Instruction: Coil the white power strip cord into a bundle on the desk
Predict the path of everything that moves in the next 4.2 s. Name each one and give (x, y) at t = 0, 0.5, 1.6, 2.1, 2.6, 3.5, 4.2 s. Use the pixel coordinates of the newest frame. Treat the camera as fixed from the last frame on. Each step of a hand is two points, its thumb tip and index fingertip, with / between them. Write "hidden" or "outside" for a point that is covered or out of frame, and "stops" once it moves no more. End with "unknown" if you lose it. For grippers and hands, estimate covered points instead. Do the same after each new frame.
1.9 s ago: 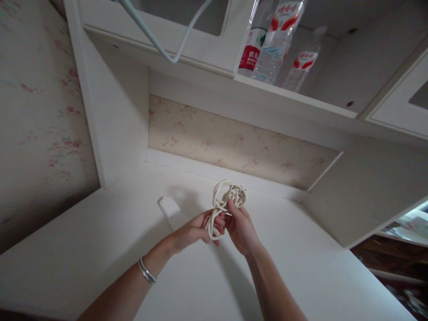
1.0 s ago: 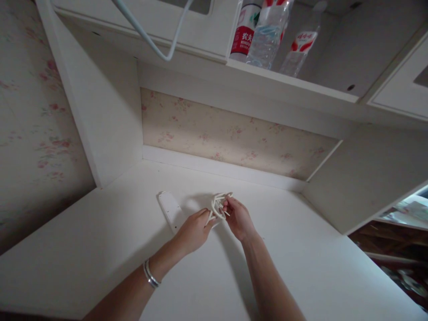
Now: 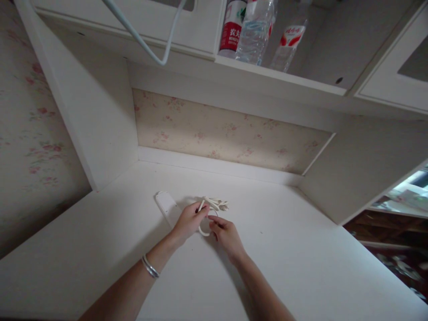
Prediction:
left hand: (209, 208)/(210, 212) (207, 217)/(205, 212) (207, 216)/(208, 217) (210, 218)/(213, 218) (213, 216)/(212, 202) (213, 221)/(221, 206) (204, 213)/(213, 194)
right hand: (211, 223)/(207, 219) (227, 212)/(223, 207) unknown

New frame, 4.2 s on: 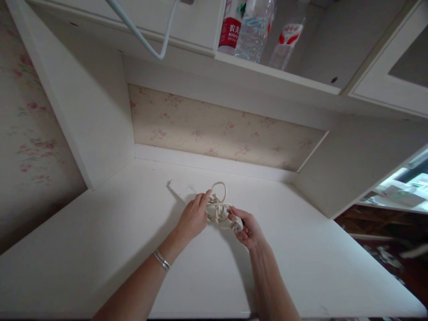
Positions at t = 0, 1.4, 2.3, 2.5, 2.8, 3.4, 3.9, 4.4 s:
white power strip with cord: (213, 207) (208, 208) (207, 207) (209, 205) (213, 200) (212, 202) (216, 211) (217, 229)
left hand: (204, 210)/(212, 191) (208, 225)/(211, 201) unknown
right hand: (233, 209)/(230, 214) (219, 221)/(219, 220) (215, 220)/(218, 209) (217, 217)/(220, 213) (219, 211)/(220, 211) (220, 212)/(219, 212) (226, 219)/(224, 223) (236, 241)/(232, 236)

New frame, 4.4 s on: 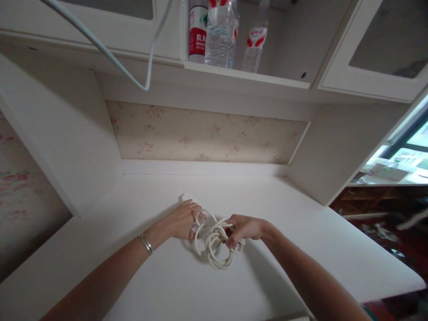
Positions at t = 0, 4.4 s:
white power strip with cord: (213, 237) (157, 182)
right hand: (233, 247)/(229, 242) (237, 219)/(232, 240)

